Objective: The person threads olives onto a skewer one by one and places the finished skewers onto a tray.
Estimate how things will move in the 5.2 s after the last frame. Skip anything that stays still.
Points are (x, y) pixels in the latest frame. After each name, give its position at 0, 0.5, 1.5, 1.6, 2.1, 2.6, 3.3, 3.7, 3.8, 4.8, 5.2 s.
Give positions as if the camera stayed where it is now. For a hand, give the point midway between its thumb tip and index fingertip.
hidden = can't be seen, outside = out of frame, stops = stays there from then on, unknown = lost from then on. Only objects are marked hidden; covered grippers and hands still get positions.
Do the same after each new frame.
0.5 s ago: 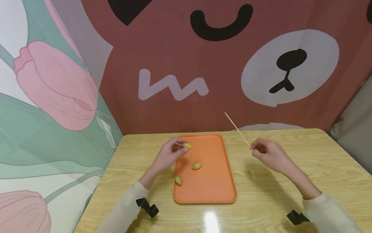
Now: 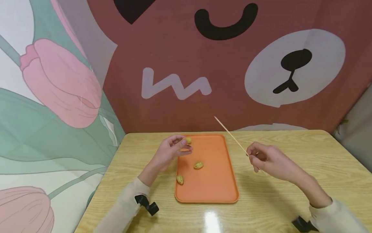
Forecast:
thin wooden skewer: (240, 146) (233, 153) (228, 157) (227, 157) (221, 159) (218, 160) (213, 163) (212, 164) (212, 164) (230, 147) (237, 143)
green olive: (188, 140) (187, 139) (192, 145) (193, 145) (192, 146) (196, 151) (202, 156) (205, 161) (206, 161) (225, 145) (232, 141)
left hand: (188, 140) (188, 137) (194, 143) (194, 144) (193, 146) (198, 151) (205, 157) (210, 161) (210, 162) (195, 150) (201, 160)
right hand: (250, 158) (249, 160) (243, 165) (242, 165) (235, 167) (232, 168) (226, 171) (225, 173) (224, 173) (241, 156) (249, 152)

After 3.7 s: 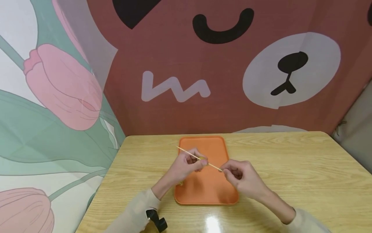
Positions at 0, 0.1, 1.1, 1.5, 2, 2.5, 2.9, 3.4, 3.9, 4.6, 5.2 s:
thin wooden skewer: (210, 164) (210, 165) (228, 148) (235, 144) (236, 144) (234, 145) (232, 147) (229, 153) (226, 157) stops
green olive: (204, 162) (205, 162) (224, 146) (231, 142) (231, 142) (230, 143) (228, 146) (224, 151) (222, 157) stops
green olive: (198, 167) (198, 167) (198, 167) (198, 167) (199, 167) (198, 163) (193, 151) (191, 144) (188, 142) stops
left hand: (209, 163) (209, 163) (195, 152) (200, 162) (201, 167) (201, 163) (195, 152) (192, 145) (189, 139) stops
right hand: (223, 173) (223, 173) (240, 157) (247, 153) (247, 153) (246, 154) (244, 156) (242, 161) (241, 165) stops

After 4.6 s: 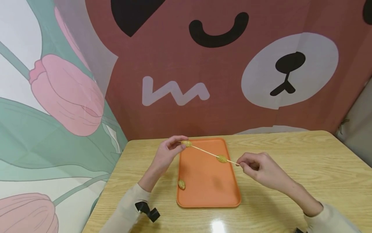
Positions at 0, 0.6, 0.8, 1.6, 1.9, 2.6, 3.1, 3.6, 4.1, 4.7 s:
thin wooden skewer: (225, 159) (224, 159) (224, 159) (221, 162) (221, 163) (219, 165) (220, 163) (232, 147) (237, 144) (236, 145)
green olive: (222, 159) (221, 159) (221, 159) (217, 161) (217, 162) (215, 164) (216, 161) (229, 146) (233, 143) (232, 144)
green olive: (187, 144) (188, 143) (189, 144) (194, 148) (195, 150) (201, 155) (204, 154) (218, 137) (223, 133) (222, 135)
left hand: (188, 143) (189, 142) (190, 143) (195, 148) (197, 151) (202, 157) (198, 150) (194, 155) (190, 182) (188, 187)
right hand: (241, 167) (239, 167) (239, 167) (235, 170) (234, 170) (232, 173) (233, 169) (246, 156) (250, 152) (249, 153)

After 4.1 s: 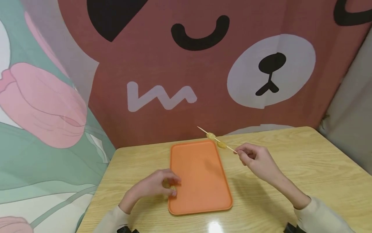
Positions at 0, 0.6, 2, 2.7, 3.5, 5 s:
thin wooden skewer: (226, 146) (225, 147) (220, 151) (214, 160) (213, 159) (211, 156)
green olive: (221, 145) (221, 146) (216, 150) (211, 160) (211, 159) (210, 157)
green olive: (211, 136) (210, 137) (203, 141) (197, 153) (198, 152) (197, 150)
green olive: (173, 190) (173, 190) (175, 143) (172, 140) (173, 141) (178, 139)
left hand: (180, 188) (179, 194) (176, 140) (170, 139) (172, 137) (178, 139)
right hand: (238, 154) (237, 155) (236, 158) (231, 167) (231, 166) (228, 166)

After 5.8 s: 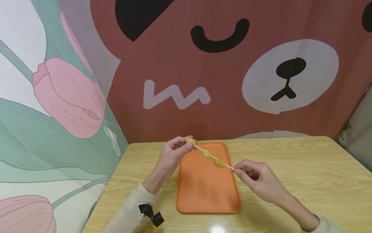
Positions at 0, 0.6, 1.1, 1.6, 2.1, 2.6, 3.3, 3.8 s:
thin wooden skewer: (221, 162) (221, 162) (220, 163) (220, 164) (218, 166) (217, 168) (217, 169) (224, 174)
green olive: (219, 163) (219, 164) (219, 164) (219, 165) (214, 165) (211, 165) (212, 163) (219, 164)
green olive: (206, 153) (206, 155) (206, 155) (206, 156) (203, 156) (201, 154) (208, 151) (217, 156)
green olive: (191, 142) (194, 144) (195, 146) (196, 147) (194, 146) (194, 145) (204, 140) (217, 148)
left hand: (193, 143) (196, 146) (197, 148) (199, 149) (198, 147) (197, 144) (191, 140) (197, 150)
right hand: (237, 173) (237, 174) (236, 174) (235, 175) (230, 176) (229, 182) (225, 185) (227, 184)

